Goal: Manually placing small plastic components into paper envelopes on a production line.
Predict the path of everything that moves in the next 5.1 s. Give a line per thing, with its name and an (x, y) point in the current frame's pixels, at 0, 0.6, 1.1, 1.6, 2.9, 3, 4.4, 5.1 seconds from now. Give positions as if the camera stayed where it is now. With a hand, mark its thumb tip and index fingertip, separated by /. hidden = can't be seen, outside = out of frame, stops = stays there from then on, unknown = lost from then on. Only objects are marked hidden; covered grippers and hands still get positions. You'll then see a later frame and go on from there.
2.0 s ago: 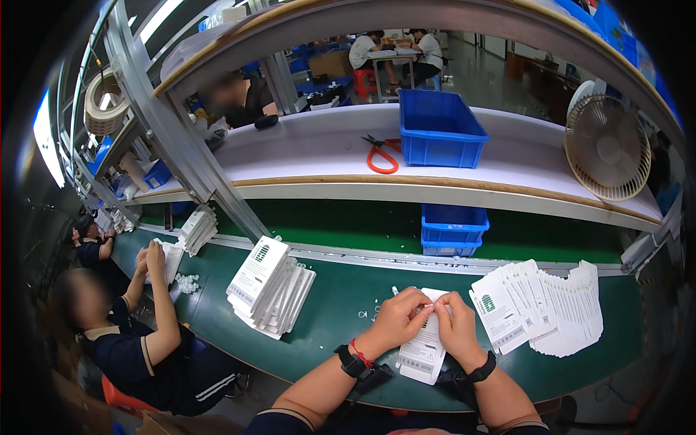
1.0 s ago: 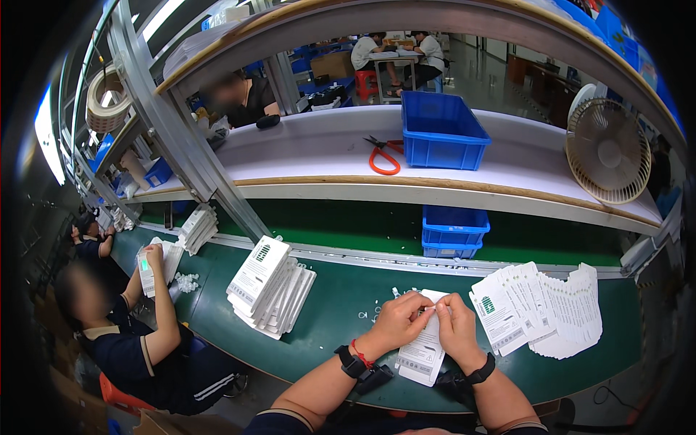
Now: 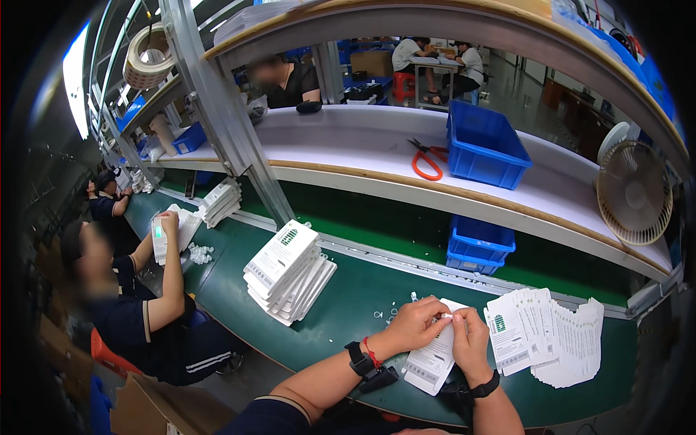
left hand: (448, 321)/(448, 314) (449, 324)/(446, 315) (445, 321)/(442, 317) (445, 322)/(445, 314) (441, 322)/(444, 314) (441, 321)/(444, 314) outside outside

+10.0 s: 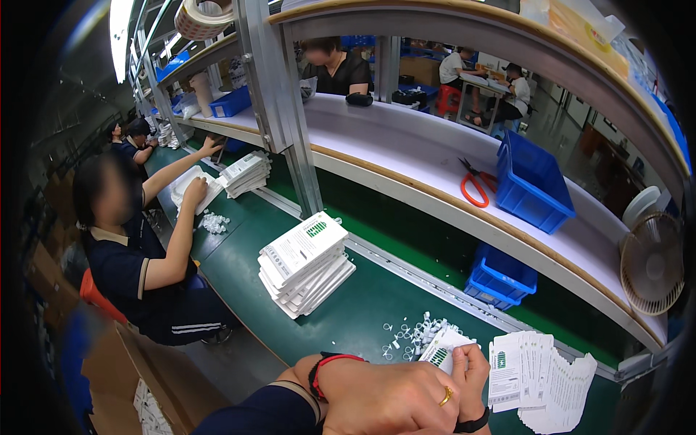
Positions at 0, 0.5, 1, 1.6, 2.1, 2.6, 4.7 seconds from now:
left hand: outside outside outside outside outside outside (254, 325)/(271, 333)

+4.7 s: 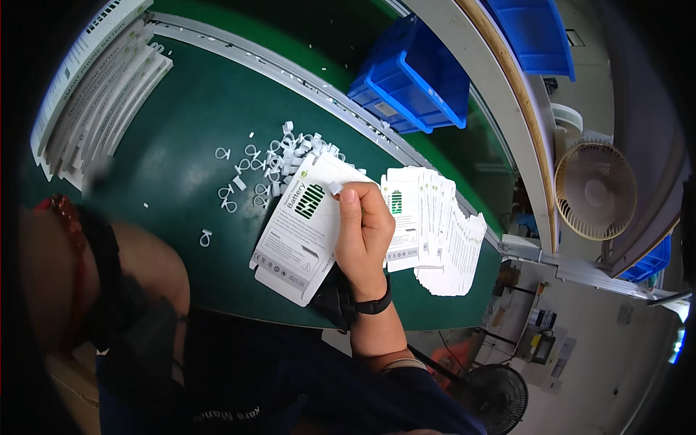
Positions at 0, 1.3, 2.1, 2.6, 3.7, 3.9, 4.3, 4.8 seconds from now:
left hand: (45, 247)/(67, 241) outside outside outside outside outside outside outside
right hand: (342, 191)/(335, 197) (348, 182)/(341, 189) (354, 180)/(342, 186) (350, 180)/(340, 187) (354, 180)/(343, 189) (349, 180)/(342, 187) stops

